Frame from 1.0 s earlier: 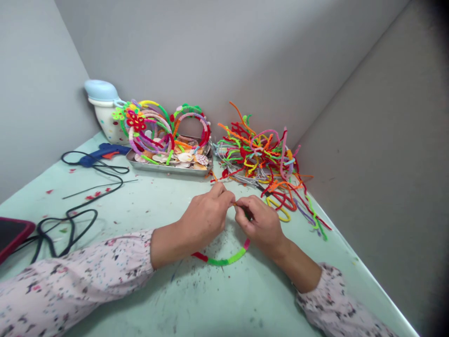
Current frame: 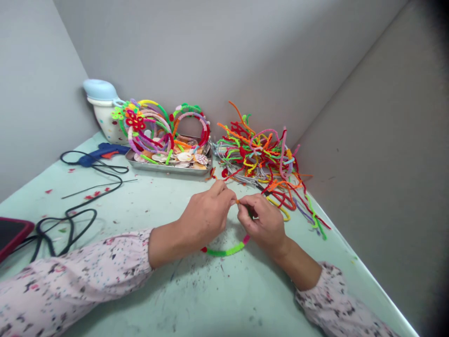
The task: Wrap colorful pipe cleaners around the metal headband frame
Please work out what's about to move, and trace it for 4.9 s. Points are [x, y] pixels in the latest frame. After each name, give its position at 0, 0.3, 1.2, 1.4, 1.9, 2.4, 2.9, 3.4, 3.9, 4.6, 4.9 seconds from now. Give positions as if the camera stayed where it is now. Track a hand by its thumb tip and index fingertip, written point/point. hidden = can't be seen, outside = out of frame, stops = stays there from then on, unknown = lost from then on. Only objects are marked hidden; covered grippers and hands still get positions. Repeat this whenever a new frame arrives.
metal headband partly wrapped in red, green and pink: [236, 248] [237, 248] [279, 233] [281, 237] [271, 242] [271, 242] [265, 243] [257, 244] [248, 246] [245, 252] [242, 255]
long orange pipe cleaner: [216, 182] [215, 183] [230, 191] [210, 214] [192, 242] [193, 254] [224, 247] [248, 222] [224, 225] [212, 231] [208, 226]
left hand: [231, 202]/[234, 202] [236, 199]/[237, 204] [225, 183]/[233, 182] [228, 196]/[230, 197] [228, 203]/[234, 206] [229, 206]/[231, 205] [229, 204]/[229, 205] stops
right hand: [243, 206]/[239, 205] [244, 206]/[241, 206] [264, 187]/[263, 187] [253, 193]/[254, 197] [236, 204]/[236, 208] [234, 206]/[234, 209] [233, 206]/[234, 210] [231, 204]/[231, 207] [230, 205]/[232, 209] stops

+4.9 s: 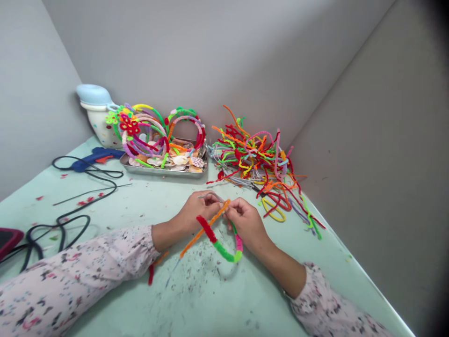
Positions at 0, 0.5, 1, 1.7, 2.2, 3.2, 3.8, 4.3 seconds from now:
metal headband partly wrapped in red, green and pink: [239, 254] [239, 254] [237, 257] [234, 261] [232, 260] [240, 254] [241, 256] [239, 259]
long orange pipe cleaner: [206, 227] [210, 226] [202, 231] [214, 223] [254, 181] [246, 183] stops

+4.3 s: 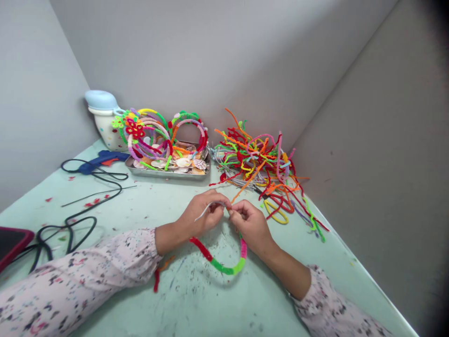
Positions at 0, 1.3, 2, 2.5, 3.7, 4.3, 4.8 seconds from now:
metal headband partly wrapped in red, green and pink: [241, 262] [240, 263] [238, 263] [240, 262] [237, 255] [282, 241] [279, 243]
long orange pipe cleaner: [246, 185] [227, 186] [217, 186] [214, 188] [210, 190] [196, 207] [190, 213]
left hand: [219, 209]/[231, 208] [227, 206]/[234, 207] [228, 206]/[233, 207] [229, 207]/[235, 207] [230, 205]/[233, 197] [228, 202]/[231, 205] [233, 207]/[237, 204]
right hand: [231, 211]/[231, 213] [235, 211]/[235, 213] [236, 212]/[235, 213] [236, 212]/[236, 210] [239, 206]/[237, 204] [242, 202]/[242, 210] [236, 207]/[231, 210]

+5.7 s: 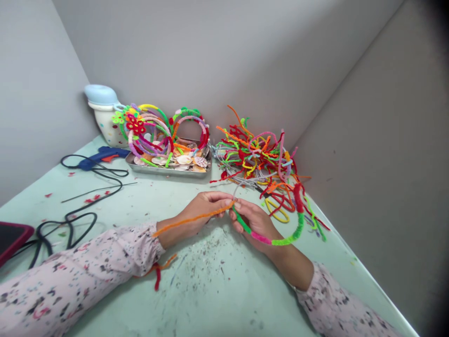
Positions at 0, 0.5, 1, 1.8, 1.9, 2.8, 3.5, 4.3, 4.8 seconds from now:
metal headband partly wrapped in red, green and pink: [274, 242] [268, 245] [262, 247] [254, 250] [252, 250] [250, 251] [246, 247] [241, 249] [241, 251]
long orange pipe cleaner: [194, 219] [207, 214] [229, 214] [248, 207] [245, 209] [247, 208] [234, 211] [232, 206] [226, 204]
left hand: [234, 203]/[236, 204] [233, 204]/[235, 202] [232, 202]/[233, 202] [230, 201]/[232, 204] stops

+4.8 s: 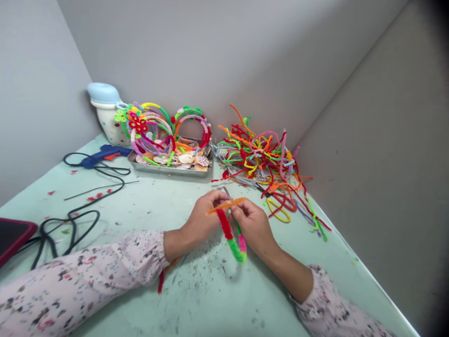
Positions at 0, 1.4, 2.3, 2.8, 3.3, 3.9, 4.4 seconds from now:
metal headband partly wrapped in red, green and pink: [243, 254] [242, 257] [237, 261] [238, 259] [237, 262] [241, 256] [253, 259]
long orange pipe cleaner: [228, 205] [275, 187] [260, 182] [270, 179] [255, 182] [259, 181] [253, 180]

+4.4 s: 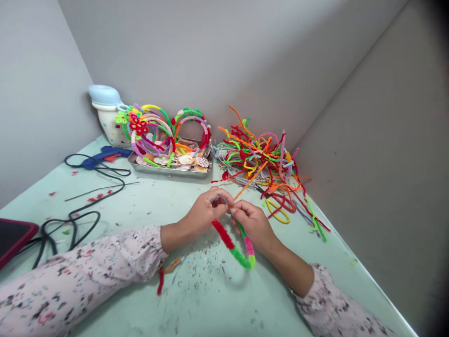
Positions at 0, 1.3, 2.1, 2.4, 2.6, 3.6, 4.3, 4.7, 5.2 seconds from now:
metal headband partly wrapped in red, green and pink: [251, 258] [247, 263] [245, 263] [244, 263] [243, 263] [241, 261] stops
long orange pipe cleaner: [251, 181] [246, 176] [226, 185] [220, 186] [218, 186] [213, 191] [209, 195] stops

